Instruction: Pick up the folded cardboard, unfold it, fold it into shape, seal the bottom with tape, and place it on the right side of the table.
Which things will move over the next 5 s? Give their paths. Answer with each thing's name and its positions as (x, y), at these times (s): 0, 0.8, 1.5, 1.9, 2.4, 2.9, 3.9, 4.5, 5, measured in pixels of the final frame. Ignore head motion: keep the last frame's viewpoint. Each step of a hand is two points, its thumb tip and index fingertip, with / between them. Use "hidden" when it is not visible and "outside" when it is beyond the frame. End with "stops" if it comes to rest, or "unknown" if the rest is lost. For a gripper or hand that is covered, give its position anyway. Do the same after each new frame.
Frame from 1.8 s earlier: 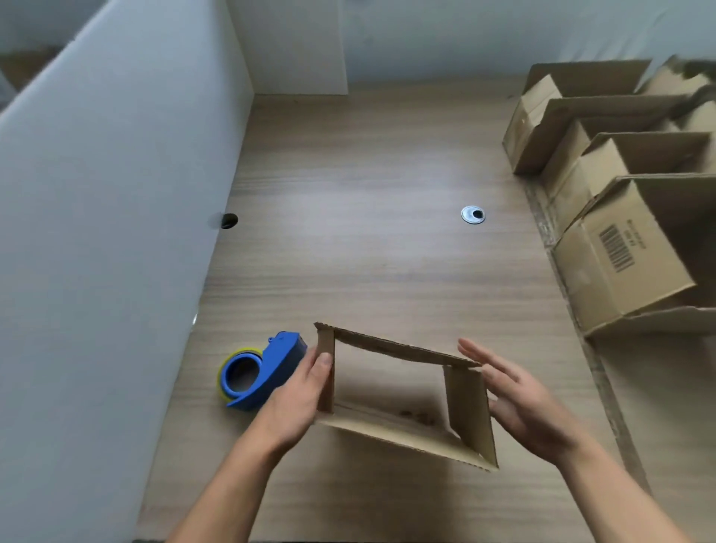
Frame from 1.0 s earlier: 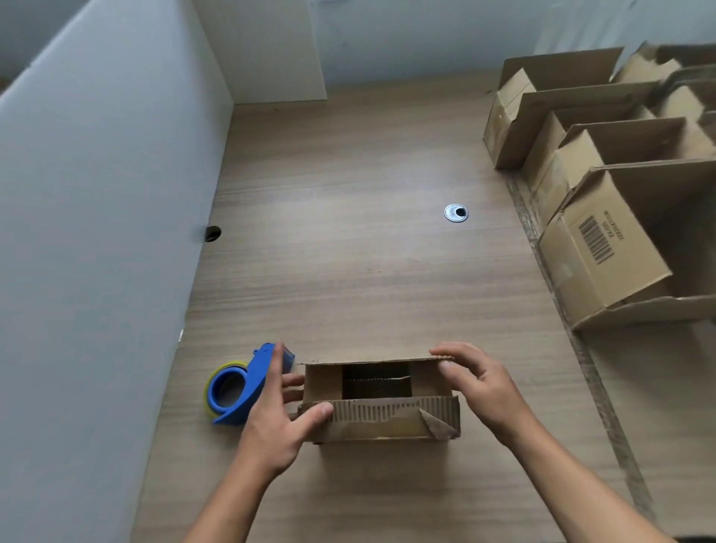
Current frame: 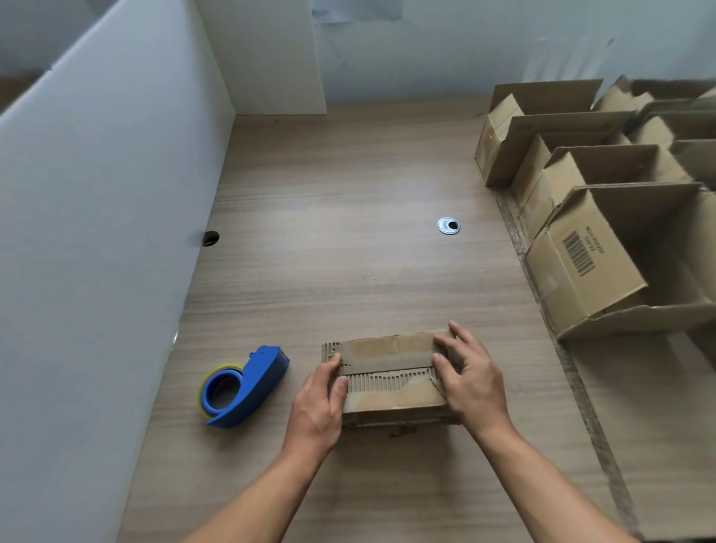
small cardboard box: (389, 381) (347, 412) (347, 409) (348, 412) (349, 411) (360, 407) (365, 405) stops
blue tape dispenser: (244, 386) (244, 386) (242, 379) (242, 379) (244, 379) (294, 407) (323, 403) stops
left hand: (343, 378)/(342, 359) (313, 422)/(301, 401) (263, 398)/(246, 353) (259, 396)/(245, 351) (240, 393)/(235, 345) (289, 438)/(308, 398) (318, 429)/(335, 400) stops
right hand: (435, 358)/(434, 339) (379, 399)/(379, 386) (346, 428)/(346, 401) (337, 432)/(350, 406) (336, 425)/(347, 406) (351, 407)/(345, 374) (381, 387)/(378, 391) (425, 396)/(424, 400) (423, 399)/(423, 402)

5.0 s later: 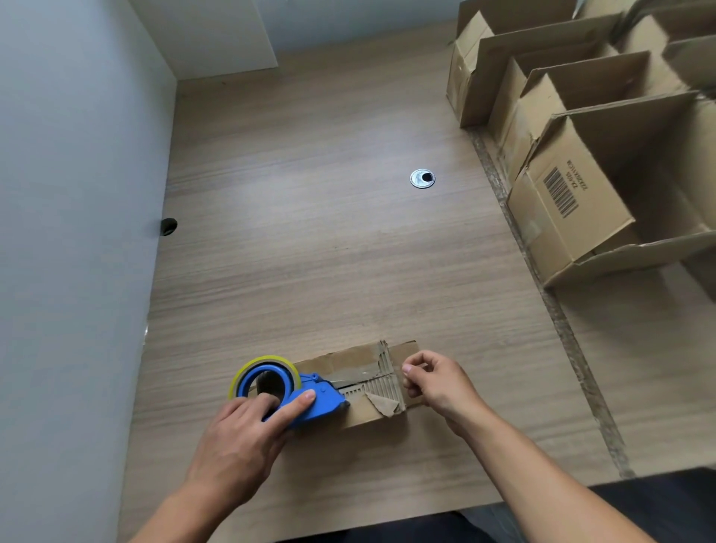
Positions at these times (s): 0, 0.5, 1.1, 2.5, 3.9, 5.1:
small cardboard box: (341, 387) (341, 387) (342, 387) (336, 392) (317, 393) (313, 393)
blue tape dispenser: (289, 393) (288, 393) (290, 393) (251, 411) (210, 428) (175, 441)
left hand: (291, 419)/(307, 389) (292, 419)/(308, 389) (293, 419)/(308, 388) (251, 409)/(287, 374) (205, 428)/(244, 384) (172, 439)/(214, 407)
right hand: (405, 368)/(403, 372) (403, 365)/(401, 369) (392, 368)/(410, 342) (380, 359)/(390, 332) (352, 399)/(339, 373) (354, 397)/(341, 360)

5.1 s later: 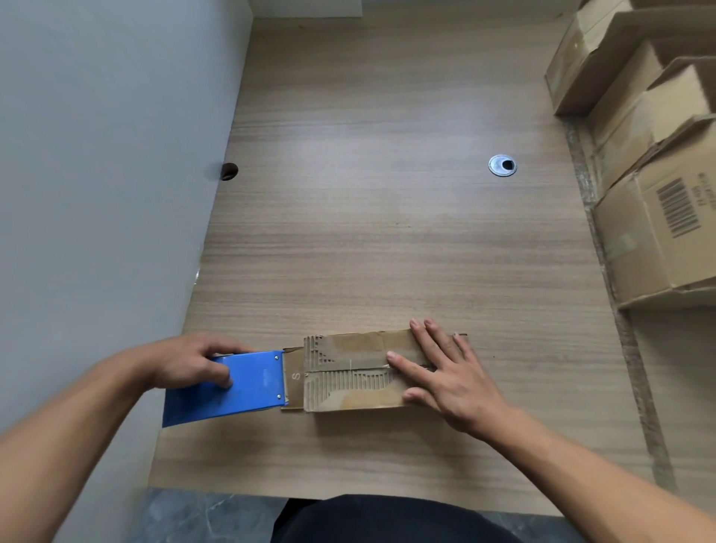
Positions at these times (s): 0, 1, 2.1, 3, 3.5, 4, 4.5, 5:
blue tape dispenser: (227, 387) (246, 383) (250, 386) (251, 383) (250, 386) (252, 387) (256, 395) (270, 386)
left hand: (225, 385)/(265, 362) (246, 380)/(279, 365) (260, 378)/(285, 357) (263, 374)/(285, 349) (262, 378)/(286, 352) (264, 377)/(285, 349) (279, 383)/(289, 356) (302, 364)/(294, 350)
right hand: (402, 381)/(393, 340) (405, 382)/(403, 336) (409, 391)/(416, 383) (355, 396)/(371, 386) (312, 397)/(319, 376) (307, 375)/(317, 328) (332, 379)/(329, 343) (336, 378)/(332, 342)

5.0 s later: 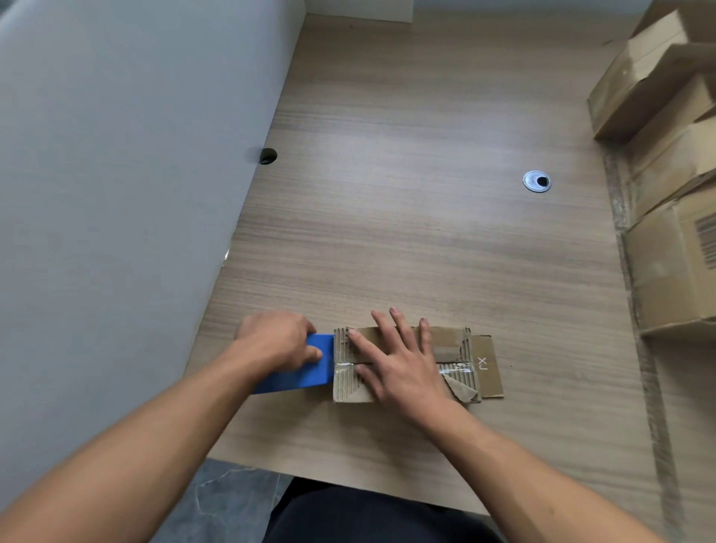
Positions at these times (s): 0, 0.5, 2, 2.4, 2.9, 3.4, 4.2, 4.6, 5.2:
small cardboard box: (406, 365) (411, 354) (420, 329) (407, 312) (419, 311) stops
blue tape dispenser: (293, 365) (273, 345) (318, 341) (326, 338) (346, 333) (365, 343) (346, 385) (344, 384) (352, 382)
left hand: (326, 347)/(318, 334) (282, 324)/(282, 299) (324, 336)/(321, 293) (328, 336)/(327, 289) (339, 357)/(360, 305) (359, 368)/(377, 314) (354, 382)/(369, 350) (351, 379)/(364, 350) (363, 374)/(377, 349)
right hand: (357, 366)/(356, 331) (333, 355)/(362, 328) (384, 399)/(383, 341) (417, 372)/(381, 332) (411, 334)/(403, 293) (415, 323)/(412, 326) (486, 341)/(506, 362) (480, 347)/(500, 365) (461, 345)/(489, 326)

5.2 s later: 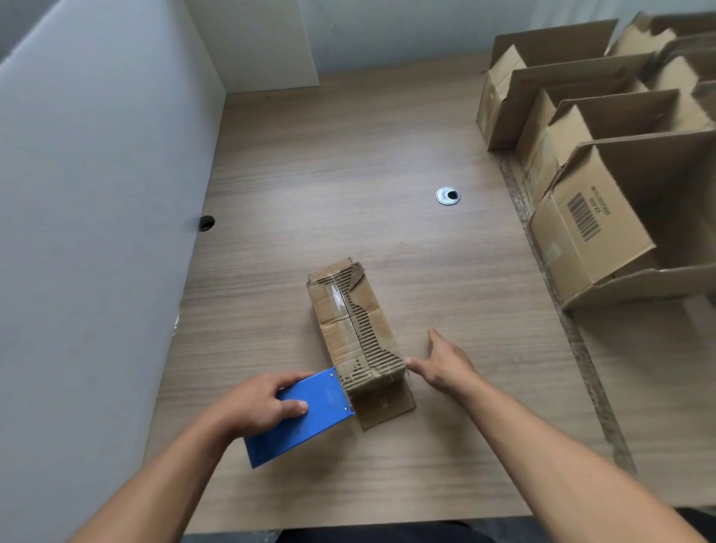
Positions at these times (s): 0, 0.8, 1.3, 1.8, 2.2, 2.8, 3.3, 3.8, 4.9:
blue tape dispenser: (299, 416) (295, 417) (301, 416) (289, 426) (285, 423) (304, 411) (273, 399) (266, 395) (266, 398)
left hand: (307, 405)/(320, 379) (302, 407)/(310, 376) (306, 407)/(315, 373) (288, 421)/(306, 384) (291, 415)/(306, 390) (319, 388)/(307, 384) (288, 392)/(276, 354) (302, 430)/(278, 369) (364, 391)/(358, 343)
right hand: (403, 357)/(429, 333) (394, 367)/(403, 345) (407, 371)/(375, 350) (356, 381)/(337, 350) (359, 382)/(340, 350) (347, 383)/(334, 348) (353, 394)/(343, 356) (367, 385)/(344, 351) (364, 375)/(393, 317)

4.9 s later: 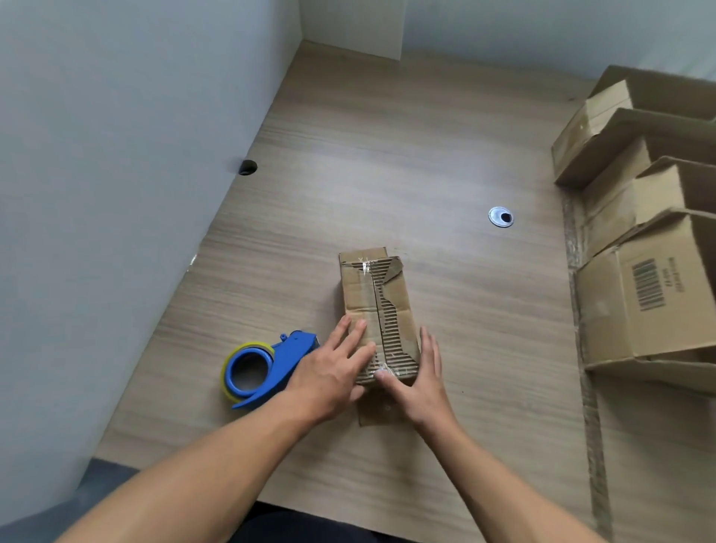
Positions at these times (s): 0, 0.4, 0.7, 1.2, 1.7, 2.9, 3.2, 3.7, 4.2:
small cardboard box: (379, 327) (379, 328) (384, 334) (416, 375) (423, 371) (399, 380) (387, 360) (387, 343) (387, 345)
blue tape dispenser: (268, 368) (268, 368) (268, 368) (268, 368) (268, 368) (268, 368) (268, 368) (272, 362) (275, 351)
left hand: (366, 389)/(373, 340) (369, 385)/(375, 336) (371, 375)/(373, 332) (402, 350)/(377, 327) (366, 328)/(359, 356) (357, 367)/(364, 335) (341, 371)/(348, 349) (291, 386)/(301, 335) (292, 365)/(296, 311)
right hand: (373, 375)/(416, 325) (386, 367)/(414, 327) (411, 364)/(420, 329) (459, 400)/(480, 370) (480, 364)/(494, 361) (367, 438)/(385, 374) (387, 416)/(376, 377) (400, 390)/(377, 360) (389, 369)/(385, 336)

